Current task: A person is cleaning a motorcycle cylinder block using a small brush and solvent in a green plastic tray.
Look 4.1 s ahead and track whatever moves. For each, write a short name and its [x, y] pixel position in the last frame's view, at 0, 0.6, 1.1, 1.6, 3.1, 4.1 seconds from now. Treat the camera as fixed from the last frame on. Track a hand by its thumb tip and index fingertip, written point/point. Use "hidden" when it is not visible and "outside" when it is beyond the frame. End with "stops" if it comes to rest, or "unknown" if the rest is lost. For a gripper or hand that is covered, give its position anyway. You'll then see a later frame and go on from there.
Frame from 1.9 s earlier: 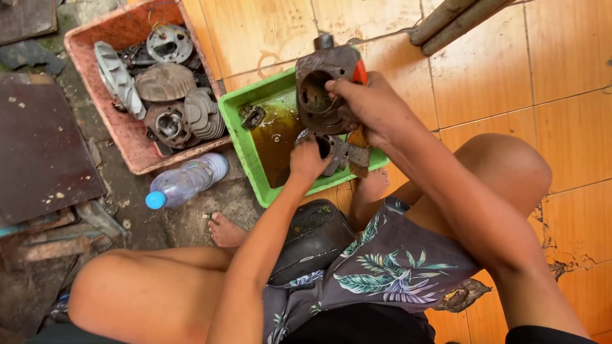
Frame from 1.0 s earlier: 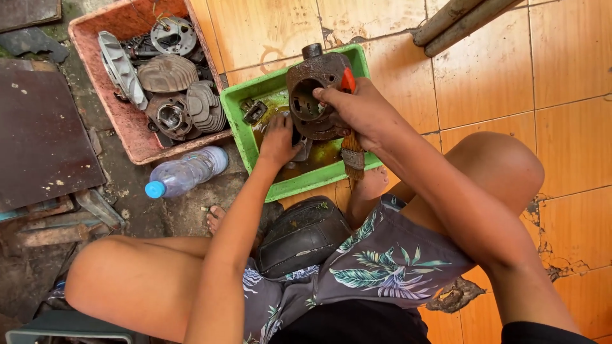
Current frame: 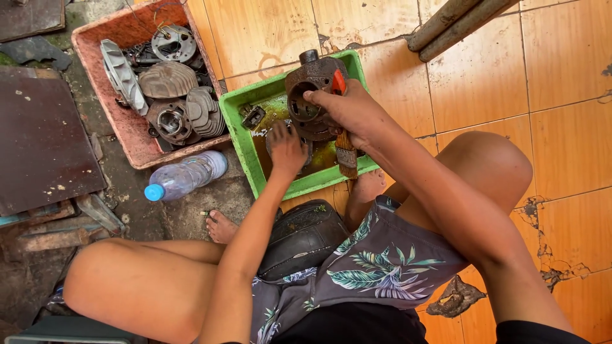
large rusty cylinder block: [316, 96] [309, 101] [323, 100] [322, 114] [279, 129] [282, 131]
brush with orange handle tip: [344, 141] [344, 147] [355, 150] [353, 154] [318, 157] [313, 102]
gray finned cylinder block: [290, 145] [277, 138] [276, 134] [275, 134] hidden hidden
left hand: [305, 145]/[292, 126] [310, 134]/[306, 124] [311, 149]/[297, 129] [309, 154]/[297, 132] [268, 130]/[268, 125] [271, 136]/[271, 129]
right hand: [307, 94]/[321, 94] [305, 99]/[317, 100] [315, 98]/[329, 102] [317, 110]/[327, 116] [288, 129]/[302, 123] [293, 101]/[295, 113]

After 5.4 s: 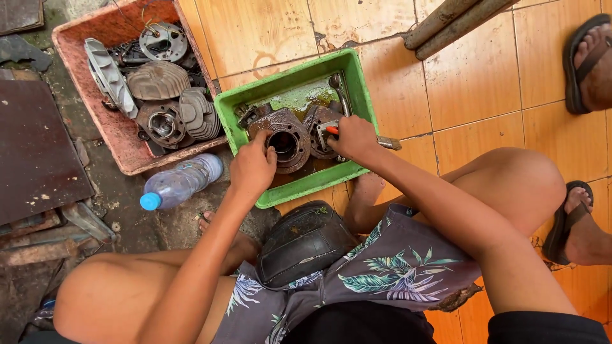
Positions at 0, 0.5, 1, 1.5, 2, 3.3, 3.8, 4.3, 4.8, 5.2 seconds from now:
large rusty cylinder block: [282, 140] [282, 138] [279, 139] [280, 128] [281, 134] [274, 145] [276, 145] [273, 140] [279, 143] [269, 138]
brush with orange handle tip: [381, 140] [418, 85] [370, 24] [335, 38] [309, 9] [300, 126] [303, 143] [371, 150] [363, 165] [362, 158]
small brownish cylinder block: [321, 130] [321, 130] [321, 130] [321, 130] [321, 130] [321, 130] [321, 130] [319, 149] stops
small square metal part: hidden [348, 75] [337, 22] [294, 41] [299, 46] stops
left hand: [269, 149]/[268, 134] [268, 150]/[267, 132] [267, 150]/[267, 132] [267, 147]/[265, 129] [273, 148]/[272, 132] [272, 160]/[246, 136] [268, 158]/[248, 137] [266, 148]/[246, 135] [267, 147]/[245, 127] [252, 142]/[237, 123]
right hand: [330, 143]/[348, 136] [366, 79]/[377, 72] [350, 26]/[358, 20] [299, 39]/[306, 39] [295, 4]/[304, 10] [300, 135]/[301, 136] [296, 146]/[303, 149] [319, 159]/[330, 140] [316, 167]/[329, 140] [315, 165]/[324, 140]

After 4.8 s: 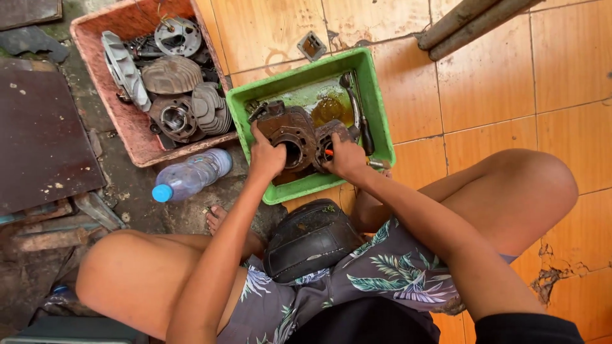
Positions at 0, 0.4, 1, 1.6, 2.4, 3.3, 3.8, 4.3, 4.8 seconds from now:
large rusty cylinder block: [288, 139] [278, 134] [280, 130] [276, 147] [281, 146] [279, 127] [252, 89] [248, 101] [249, 110]
brush with orange handle tip: [371, 162] [370, 155] [368, 161] [375, 128] [375, 125] [287, 125] [265, 97] [263, 105] [295, 95]
small brownish cylinder block: [331, 143] [328, 141] [328, 144] [331, 121] [332, 124] [337, 132] stops
left hand: [276, 143]/[255, 123] [261, 137]/[247, 118] [271, 137]/[247, 122] [264, 154]/[235, 138] [271, 155]/[258, 155] [277, 133]/[252, 126] [237, 99]/[218, 91] [242, 112]/[222, 102] [266, 120]/[246, 96]
right hand: [324, 163]/[337, 137] [323, 162]/[333, 137] [317, 158]/[333, 132] [330, 140]/[333, 112] [321, 134]/[334, 104] [290, 132]/[293, 121] [264, 102]/[267, 93] [265, 112]/[267, 95] [290, 100]/[295, 89]

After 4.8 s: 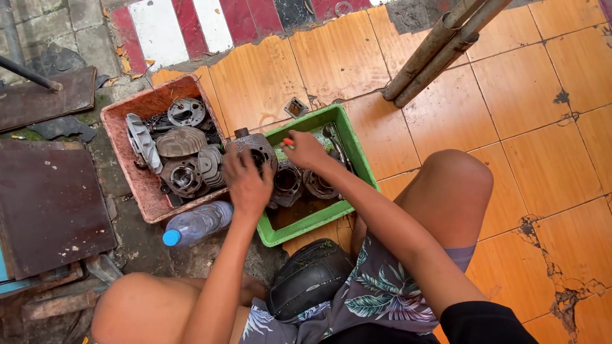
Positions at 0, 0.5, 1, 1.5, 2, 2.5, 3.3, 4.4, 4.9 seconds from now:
brush with orange handle tip: [289, 142] [355, 174] [362, 180] [368, 185] [366, 180] [364, 188] [365, 180] [365, 189] [365, 190]
gray finned cylinder block: [285, 183] [289, 179] [289, 183] [294, 170] stops
left hand: [265, 164]/[247, 145] [305, 196]/[302, 180] [303, 186]/[296, 182] [307, 174]/[301, 169] [305, 175]/[301, 175] [304, 174]/[297, 172] [303, 172]/[297, 170] [301, 175]/[295, 170] [299, 175]/[292, 170]
right hand: [285, 146]/[289, 138] [320, 187]/[321, 166] [318, 194]/[322, 177] [321, 185]/[331, 173] [324, 193]/[329, 174] [322, 196]/[328, 175] [323, 189]/[326, 166] [320, 194]/[330, 168] [317, 180]/[334, 161]

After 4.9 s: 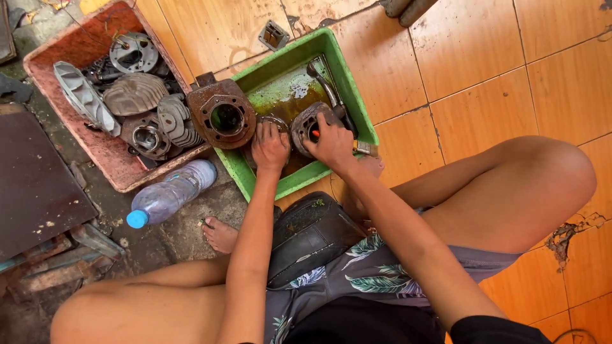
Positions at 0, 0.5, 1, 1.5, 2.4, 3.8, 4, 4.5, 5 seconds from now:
large rusty cylinder block: [222, 113] [222, 113] [222, 113] [222, 113] [229, 111] [268, 125] [281, 134] stops
brush with orange handle tip: [358, 145] [357, 111] [359, 98] [351, 114] [272, 107] [313, 146] [327, 158] stops
gray finned cylinder block: [272, 131] [273, 137] [274, 136] [274, 135] [244, 145] stops
small brownish cylinder block: [314, 129] [308, 114] [300, 110] [299, 114] [285, 134] stops
left hand: [283, 134]/[273, 129] [284, 131]/[280, 126] [286, 137]/[281, 128] [286, 137]/[281, 128] [233, 123]/[223, 118] [247, 119]/[244, 121] [264, 130]/[260, 134] [265, 131]/[260, 136] [265, 131]/[263, 131]
right hand: [303, 138]/[321, 114] [314, 135]/[308, 107] [318, 130]/[304, 98] [304, 133]/[311, 106] [261, 123]/[262, 117] [278, 110]/[282, 123] [288, 130]/[298, 131] [289, 127]/[299, 132] [296, 121]/[302, 132]

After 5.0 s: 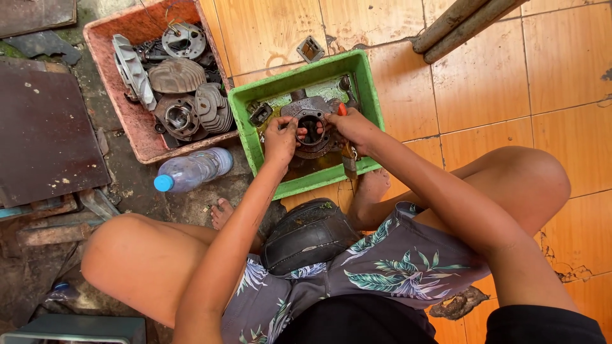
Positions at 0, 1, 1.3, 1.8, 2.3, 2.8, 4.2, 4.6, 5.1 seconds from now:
brush with orange handle tip: [348, 151] [320, 89] [320, 80] [348, 89] [330, 80] [339, 88] [337, 75] [336, 84] [332, 92]
left hand: [294, 119]/[291, 120] [303, 137]/[299, 155] [303, 135]/[296, 145] [302, 135]/[292, 140] [300, 133]/[289, 140] [302, 137]/[288, 138] [317, 138]/[305, 108] stops
right hand: [326, 114]/[329, 125] [313, 98]/[315, 97] [314, 87]/[318, 92] [335, 96]/[337, 98] [324, 84]/[321, 81] [328, 99]/[331, 99] [333, 80]/[333, 76] [329, 91]/[332, 88] [332, 98]/[333, 94]

